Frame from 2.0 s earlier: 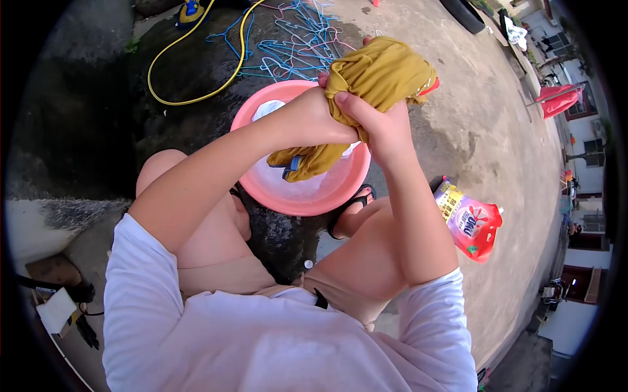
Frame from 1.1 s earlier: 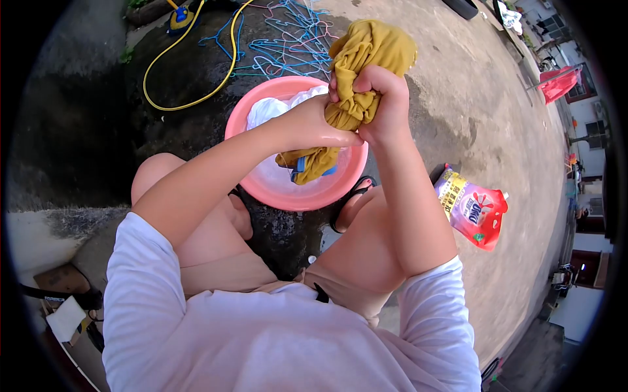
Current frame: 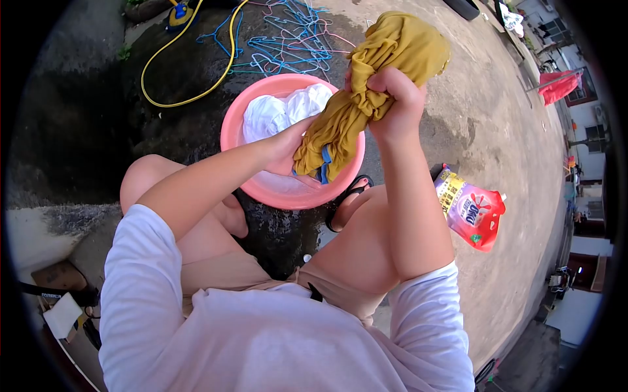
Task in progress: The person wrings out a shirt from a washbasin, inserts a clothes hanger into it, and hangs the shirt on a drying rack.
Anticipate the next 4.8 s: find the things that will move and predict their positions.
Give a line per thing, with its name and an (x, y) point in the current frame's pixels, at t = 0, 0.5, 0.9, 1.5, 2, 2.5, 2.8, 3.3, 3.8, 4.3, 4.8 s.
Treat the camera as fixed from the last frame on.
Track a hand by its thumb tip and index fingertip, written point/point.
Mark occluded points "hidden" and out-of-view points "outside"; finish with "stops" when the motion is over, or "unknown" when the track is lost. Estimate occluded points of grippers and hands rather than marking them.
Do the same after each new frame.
mustard yellow shirt: (371, 90) (341, 75) (338, 70) (314, 90) (332, 97) (354, 104) (340, 108) (346, 71) (295, 62) (280, 102) (300, 127)
left hand: (322, 113)/(346, 141) (310, 54)/(330, 65) (307, 50)/(321, 58) (280, 59)/(296, 45) (284, 110)/(314, 82) (305, 132)/(330, 140) (341, 180)/(344, 166) (305, 105)/(318, 61) (283, 72)/(304, 64) (271, 81)/(311, 107) (305, 135)/(321, 156)
right hand: (381, 79)/(366, 52) (333, 91)/(333, 60) (321, 85)/(323, 59) (341, 62)/(333, 53) (361, 55)/(346, 50) (391, 57)/(366, 43) (345, 71)/(321, 58) (312, 82)/(303, 81) (311, 85)/(314, 62) (292, 74)/(319, 15) (304, 57)/(310, 29)

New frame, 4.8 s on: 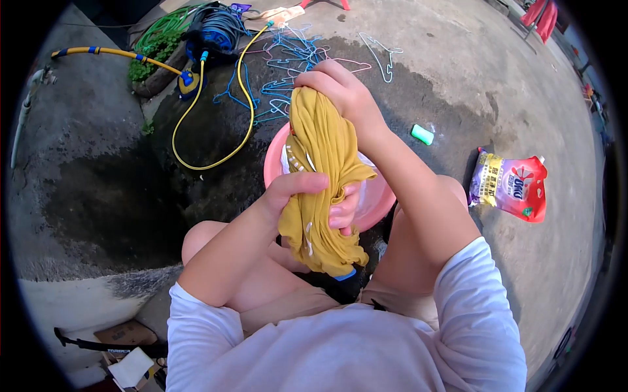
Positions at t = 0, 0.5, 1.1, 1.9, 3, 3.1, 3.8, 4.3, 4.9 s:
mustard yellow shirt: (322, 171) (309, 127) (314, 119) (295, 101) (282, 129) (283, 118) (280, 117) (245, 140) (247, 135)
left hand: (324, 181)/(345, 191) (297, 132)/(288, 113) (287, 119)/(279, 93) (272, 106)/(263, 86) (284, 102)/(300, 84) (320, 123)/(320, 100) (315, 109)/(316, 104) (229, 78)/(235, 87) (214, 81)/(220, 81)
right hand: (307, 107)/(302, 82) (329, 162)/(318, 152) (327, 149)/(299, 144) (319, 144)/(300, 143) (288, 160)/(288, 142) (287, 161)/(287, 134) (281, 165)/(282, 149) (274, 195)/(263, 180) (284, 180)/(283, 172)

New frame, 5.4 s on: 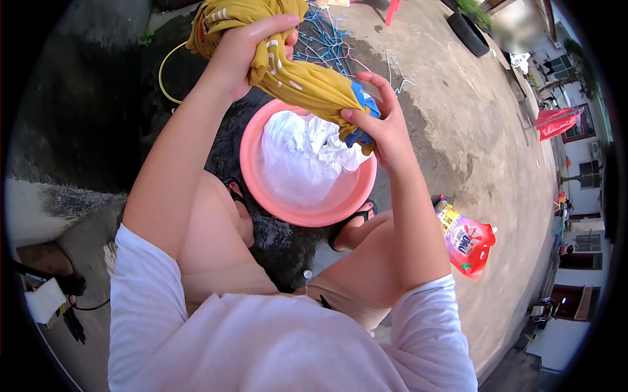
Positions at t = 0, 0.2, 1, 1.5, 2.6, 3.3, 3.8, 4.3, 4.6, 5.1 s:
mustard yellow shirt: (285, 71) (300, 73) (354, 121) (357, 129) (290, 86) (327, 87) (321, 113) (316, 114) (306, 108) (277, 98)
left hand: (295, 18)/(295, 33) (320, 42)/(326, 52) (389, 145)/(385, 133) (390, 150)/(386, 142) (319, 41)/(321, 45) (365, 94)/(367, 90) (352, 73)/(354, 77) (344, 70)/(347, 80) (328, 47)/(334, 57) (285, 27)/(291, 40)
right hand: (346, 115)/(358, 79) (374, 104)/(394, 68) (388, 123)/(370, 107) (411, 122)/(407, 129) (335, 141)/(339, 110) (312, 134)/(316, 116) (312, 169)/(292, 152) (290, 155)/(296, 149) (300, 167)/(287, 161) (281, 168)/(280, 159)

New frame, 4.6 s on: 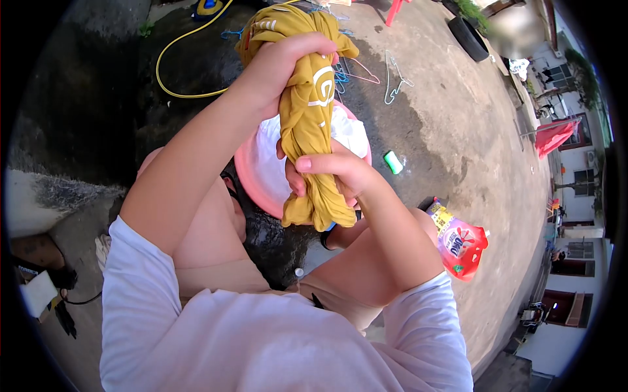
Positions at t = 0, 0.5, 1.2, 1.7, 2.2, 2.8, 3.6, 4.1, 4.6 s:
mustard yellow shirt: (306, 103) (276, 92) (257, 86) (256, 88) (227, 56) (237, 50) (256, 44) (247, 46) (295, 30)
white laundry: (275, 147) (275, 147) (275, 147) (275, 147) (305, 134) (308, 154) (298, 161) (297, 159) (301, 163)
left hand: (332, 43)/(337, 53) (289, 21)/(294, 35) (253, 8)/(265, 20) (266, 21)/(273, 34) (238, 13)/(243, 20) (248, 12)/(251, 18) (258, 12)/(263, 18) (255, 17)/(265, 18) (295, 17)/(288, 18)
right hand: (298, 163)/(284, 156) (277, 163)/(277, 154) (274, 160)/(269, 150) (278, 185)/(274, 159) (322, 139)/(328, 112) (303, 186)/(307, 182) (292, 194)/(295, 191) (308, 163)/(311, 162) (356, 94)/(356, 90)

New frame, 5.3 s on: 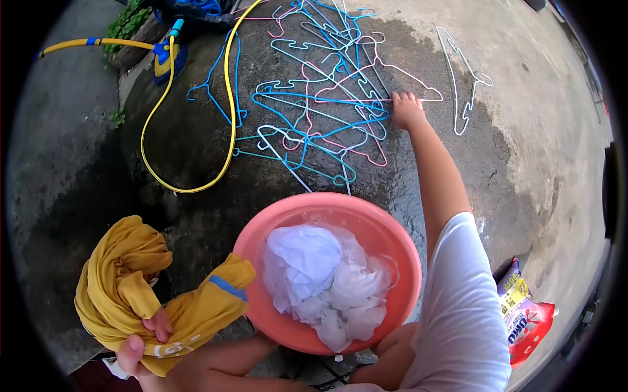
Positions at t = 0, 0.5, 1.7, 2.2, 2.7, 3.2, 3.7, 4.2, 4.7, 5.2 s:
pink clothes hanger: (379, 83) (392, 114) hidden hidden hidden hidden hidden hidden hidden hidden
right hand: (398, 114)/(394, 100) (418, 120)/(424, 119) unknown

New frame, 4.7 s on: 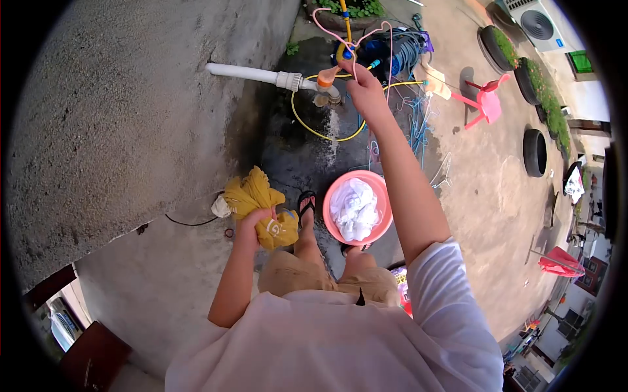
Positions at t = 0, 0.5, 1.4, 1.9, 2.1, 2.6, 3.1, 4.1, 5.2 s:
mustard yellow shirt: (257, 206) (268, 221) (455, 332) outside outside outside outside outside (511, 361)
pink clothes hanger: (365, 67) (386, 119) (451, 346) outside outside outside outside outside (509, 374)
left hand: (265, 210)/(268, 200) (258, 213)/(272, 202) (466, 322)/(466, 313) (450, 379)/(441, 374) outside/(428, 388) outside outside outside (521, 357)/(522, 356)
right hand: (352, 81)/(344, 68) (379, 114)/(368, 104) (443, 352)/(443, 348) outside outside outside outside outside (507, 377)/(507, 376)

